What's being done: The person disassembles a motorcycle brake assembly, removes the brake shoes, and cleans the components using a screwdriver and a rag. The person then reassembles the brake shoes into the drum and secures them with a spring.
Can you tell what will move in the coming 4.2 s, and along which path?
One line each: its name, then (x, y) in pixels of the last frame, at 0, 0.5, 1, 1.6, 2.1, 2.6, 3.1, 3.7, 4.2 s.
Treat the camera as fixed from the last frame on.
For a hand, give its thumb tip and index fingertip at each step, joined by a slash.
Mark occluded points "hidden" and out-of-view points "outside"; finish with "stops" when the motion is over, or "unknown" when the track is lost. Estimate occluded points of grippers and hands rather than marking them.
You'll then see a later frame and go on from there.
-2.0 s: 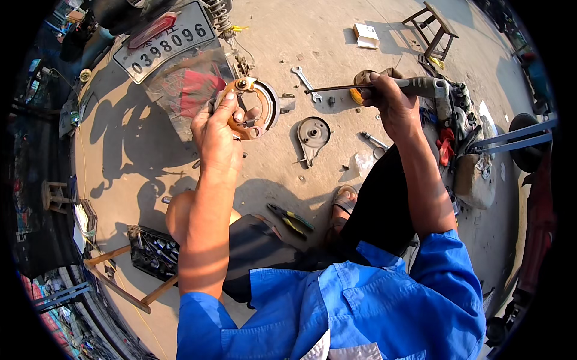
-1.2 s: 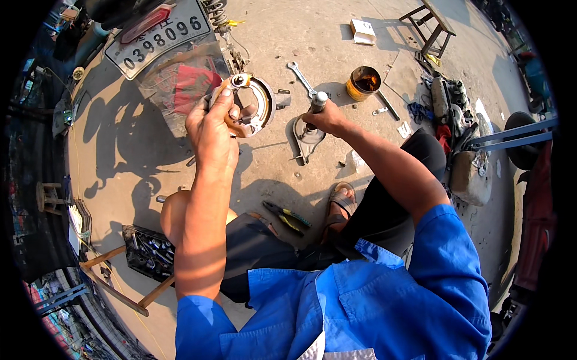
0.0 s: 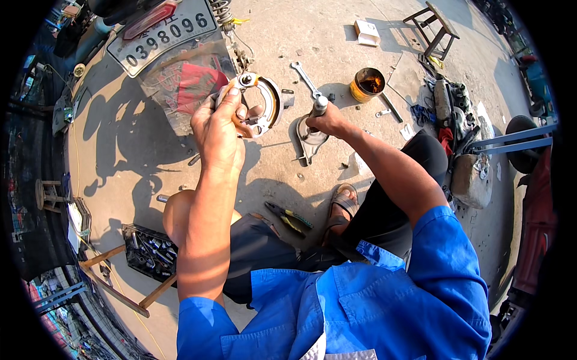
gray-handled screwdriver: (318, 110) (317, 112) (313, 117) (310, 121) (313, 116) (312, 120) (313, 119) (312, 117) (317, 110)
right hand: (306, 121)/(312, 119) (305, 125)/(310, 119) (307, 131)/(307, 124) (307, 133)/(304, 126) (309, 128)/(308, 122) (309, 134)/(308, 126) (310, 134)/(304, 127) (308, 130)/(308, 123) (306, 124)/(315, 119)

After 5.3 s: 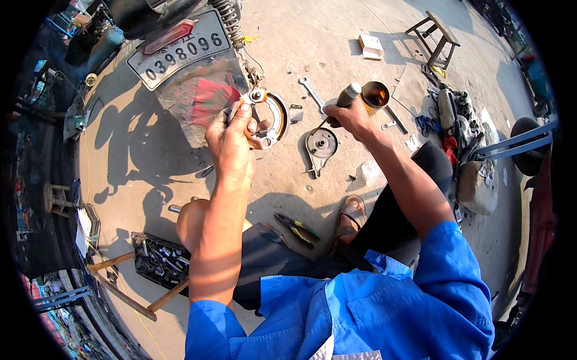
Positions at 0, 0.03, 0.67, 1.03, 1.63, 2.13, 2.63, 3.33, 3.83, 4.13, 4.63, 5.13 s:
ring-shaped brake shoe assembly: (260, 119) (258, 119) (285, 118) (301, 126) (309, 133) stops
gray-handled screwdriver: (341, 104) (341, 103) (364, 107) (405, 85) (404, 120) (398, 128) (397, 130) (403, 129) (401, 120) stops
left hand: (246, 103)/(250, 103) (245, 102)/(248, 101) (286, 123)/(279, 117) (306, 161)/(315, 151) (316, 167)/(325, 162) (317, 167)/(326, 163) (318, 168)/(327, 164) (318, 167)/(327, 161) stops
right hand: (327, 108)/(334, 109) (329, 105)/(336, 106) (344, 102)/(340, 106) (399, 72)/(382, 72) (425, 144)/(415, 114) (412, 153)/(405, 129) (404, 156)/(403, 137) (415, 155)/(412, 137) (421, 140)/(414, 115) (416, 138)/(413, 112) (411, 126)/(414, 116) (406, 132)/(411, 110)

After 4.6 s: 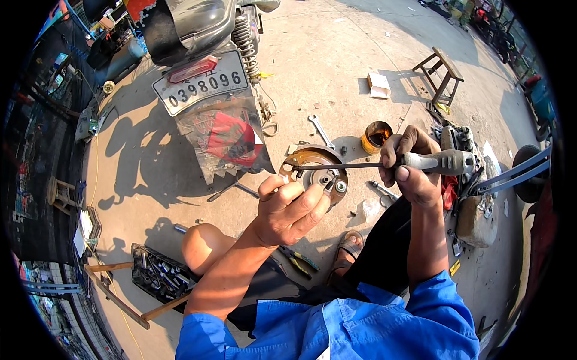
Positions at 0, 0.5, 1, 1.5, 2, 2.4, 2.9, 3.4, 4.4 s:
ring-shaped brake shoe assembly: (314, 173) (314, 174) (315, 175) (316, 175) (316, 175) (315, 175) (315, 175) (300, 163) (277, 157)
gray-handled screwdriver: (395, 164) (394, 164) (396, 169) (397, 168) (397, 168) (394, 172) (392, 172) (450, 137) (411, 253)
left hand: (318, 204)/(327, 198) (320, 203)/(326, 198) (319, 204)/(326, 198) (320, 203)/(324, 201) (319, 203)/(325, 201) (320, 204)/(324, 202) (318, 206)/(325, 199) (290, 181)/(301, 171) (273, 156)/(268, 153)
right hand: (403, 170)/(408, 160) (398, 175)/(405, 154) (399, 178)/(409, 164) (395, 178)/(408, 162) (396, 179)/(407, 163) (392, 187)/(404, 167) (390, 186)/(401, 166) (437, 132)/(444, 126) (409, 258)/(409, 252)

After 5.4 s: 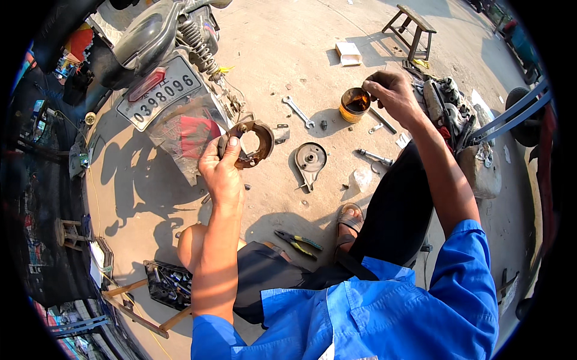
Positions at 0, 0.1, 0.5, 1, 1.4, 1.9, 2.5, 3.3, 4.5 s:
ring-shaped brake shoe assembly: (247, 144) (248, 145) (259, 148) (263, 142) (269, 143) (276, 140) (281, 143) (285, 153) (334, 105)
left hand: (235, 138)/(234, 133) (233, 139)/(233, 133) (242, 139)/(244, 139) (256, 143)/(255, 138) (268, 151)/(268, 141) (288, 157)/(282, 141) (288, 154)/(281, 143) (278, 149)/(275, 145) (287, 139)/(286, 140)
right hand: (367, 83)/(367, 87) (330, 96)/(331, 97) (282, 137)/(285, 124) (263, 156)/(262, 142) (271, 150)/(264, 143) (277, 141)/(276, 143) (292, 128)/(290, 141) (290, 140)/(293, 147) (337, 94)/(339, 98)

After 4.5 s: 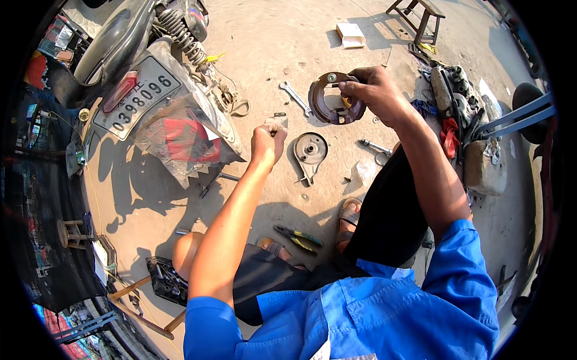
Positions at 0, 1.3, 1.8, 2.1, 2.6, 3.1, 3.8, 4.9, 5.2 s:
ring-shaped brake shoe assembly: (336, 98) (336, 99) (315, 126) (302, 137) (289, 139) stops
round metal brake backing plate with arm: (310, 151) (311, 159) (295, 134) (291, 138) (286, 142) (289, 145) (291, 149) (292, 151) (293, 155)
left hand: (284, 132)/(284, 133) (299, 148)/(295, 148) (280, 134)/(282, 130) (273, 141)/(274, 131) (254, 141)/(262, 134) (258, 145)/(265, 138) (254, 147)/(264, 138) stops
right hand: (340, 85)/(342, 90) (339, 89)/(343, 92) (316, 115)/(321, 118) (302, 123)/(306, 125) (290, 127)/(293, 127) (291, 128)/(293, 125) (285, 128)/(284, 116) (287, 119)/(290, 104) (288, 121)/(290, 113)

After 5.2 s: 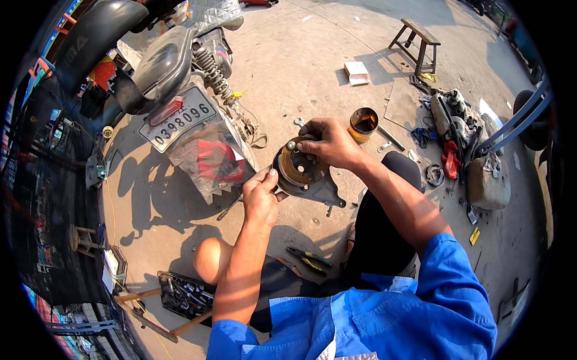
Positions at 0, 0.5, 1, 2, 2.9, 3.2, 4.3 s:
ring-shaped brake shoe assembly: (302, 163) (301, 169) (298, 168) (295, 166) (290, 167) (289, 167) (282, 174)
round metal brake backing plate with arm: (305, 176) (304, 175) (301, 174) (298, 173) (293, 172) (293, 172) (287, 181)
left hand: (273, 170)/(281, 164) (271, 170)/(280, 164) (270, 169)/(280, 163) (265, 168)/(275, 162) (260, 169)/(269, 161) (260, 169)/(268, 161) (270, 163)/(271, 163)
right hand: (300, 147)/(303, 141) (298, 154)/(298, 146) (295, 156)/(297, 145) (295, 155)/(303, 145) (290, 154)/(304, 142) (289, 155)/(304, 145) (285, 166)/(295, 152)

